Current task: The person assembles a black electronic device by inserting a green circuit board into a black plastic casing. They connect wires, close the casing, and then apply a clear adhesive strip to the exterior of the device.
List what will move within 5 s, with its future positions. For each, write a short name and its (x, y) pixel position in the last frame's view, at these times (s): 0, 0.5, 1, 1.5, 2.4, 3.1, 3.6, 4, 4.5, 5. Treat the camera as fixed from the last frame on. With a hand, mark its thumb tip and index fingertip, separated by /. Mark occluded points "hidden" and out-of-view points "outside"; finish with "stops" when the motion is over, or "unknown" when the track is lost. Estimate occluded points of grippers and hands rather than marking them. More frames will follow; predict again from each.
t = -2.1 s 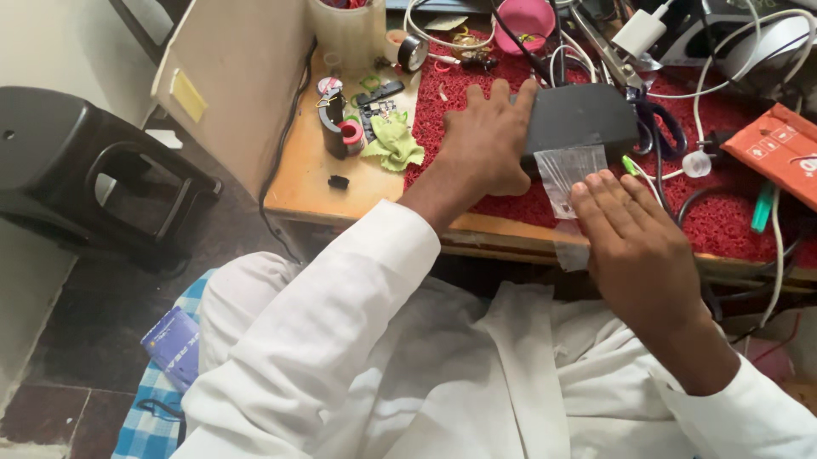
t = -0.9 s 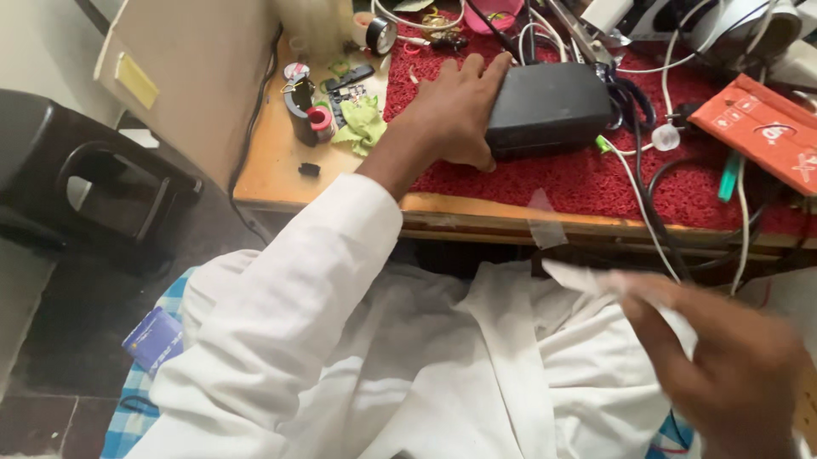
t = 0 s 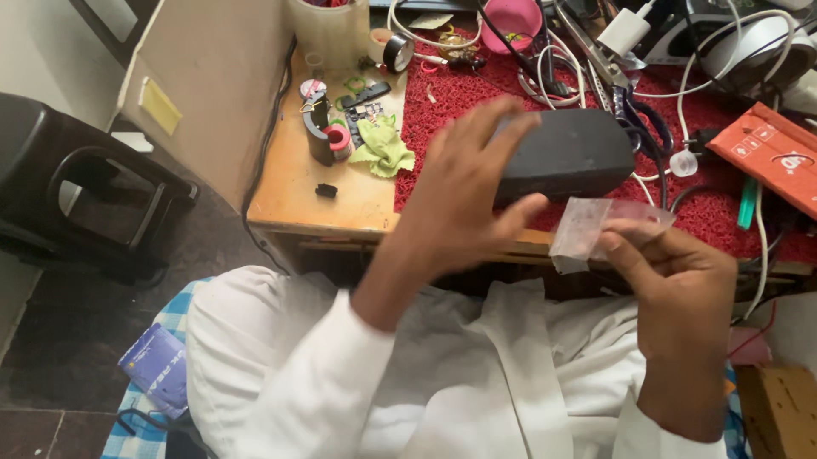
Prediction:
black plastic power adapter with cord: (564, 153) (564, 153) (564, 153) (564, 153) (564, 153) (564, 153) (564, 153) (568, 147) (528, 152) (520, 161)
clear adhesive tape strip: (600, 229) (573, 273) (567, 283) (576, 212) (610, 318) (507, 274) (511, 263) stops
left hand: (548, 214)/(534, 123) (535, 259)/(542, 229) (539, 284)/(535, 266) (529, 202)/(520, 185) (529, 291)/(519, 256) (482, 298)/(488, 282) (469, 275)/(462, 247) (502, 198)/(532, 104) (513, 126)/(485, 123) (475, 103)/(488, 135)
right hand: (606, 242)/(610, 228) (596, 279)/(591, 260) (608, 270)/(591, 271) (613, 189)/(592, 205) (627, 306)/(622, 300) (513, 257)/(534, 275) (548, 257)/(569, 255) (566, 214)/(593, 170) (574, 161)/(555, 98) (551, 215)/(531, 126)

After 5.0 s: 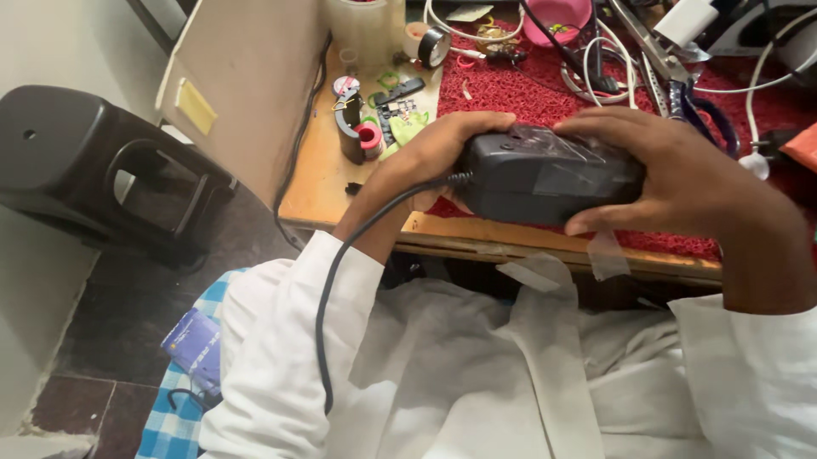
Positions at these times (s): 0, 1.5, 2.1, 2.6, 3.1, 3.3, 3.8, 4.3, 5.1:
black plastic power adapter with cord: (549, 175) outside outside outside outside outside outside outside (472, 458)
left hand: (503, 110)/(517, 143) (468, 389)/(499, 369) (473, 390)/(505, 369) (481, 388)/(507, 373) (479, 384)/(512, 380) (474, 377)/(502, 371) (481, 417)/(478, 356) (477, 400)/(482, 357) (466, 371)/(487, 356)
right hand: (582, 231)/(563, 135) outside/(538, 455) outside/(549, 456) outside/(546, 440) outside outside (555, 457)/outside (535, 451)/(535, 437) outside/(519, 439)

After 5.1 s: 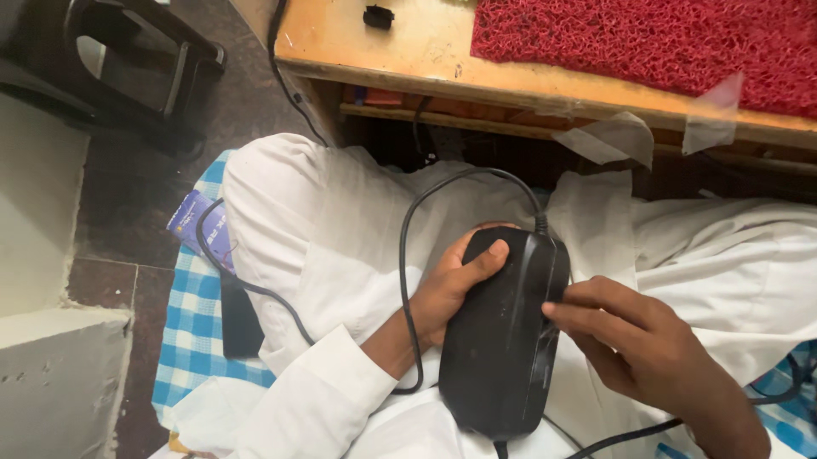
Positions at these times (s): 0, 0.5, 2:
left hand: (496, 247)/(516, 234) (486, 252)/(517, 240) (498, 261)/(498, 223)
right hand: (570, 337)/(552, 314) (618, 336)/(611, 318) (573, 322)/(576, 320)

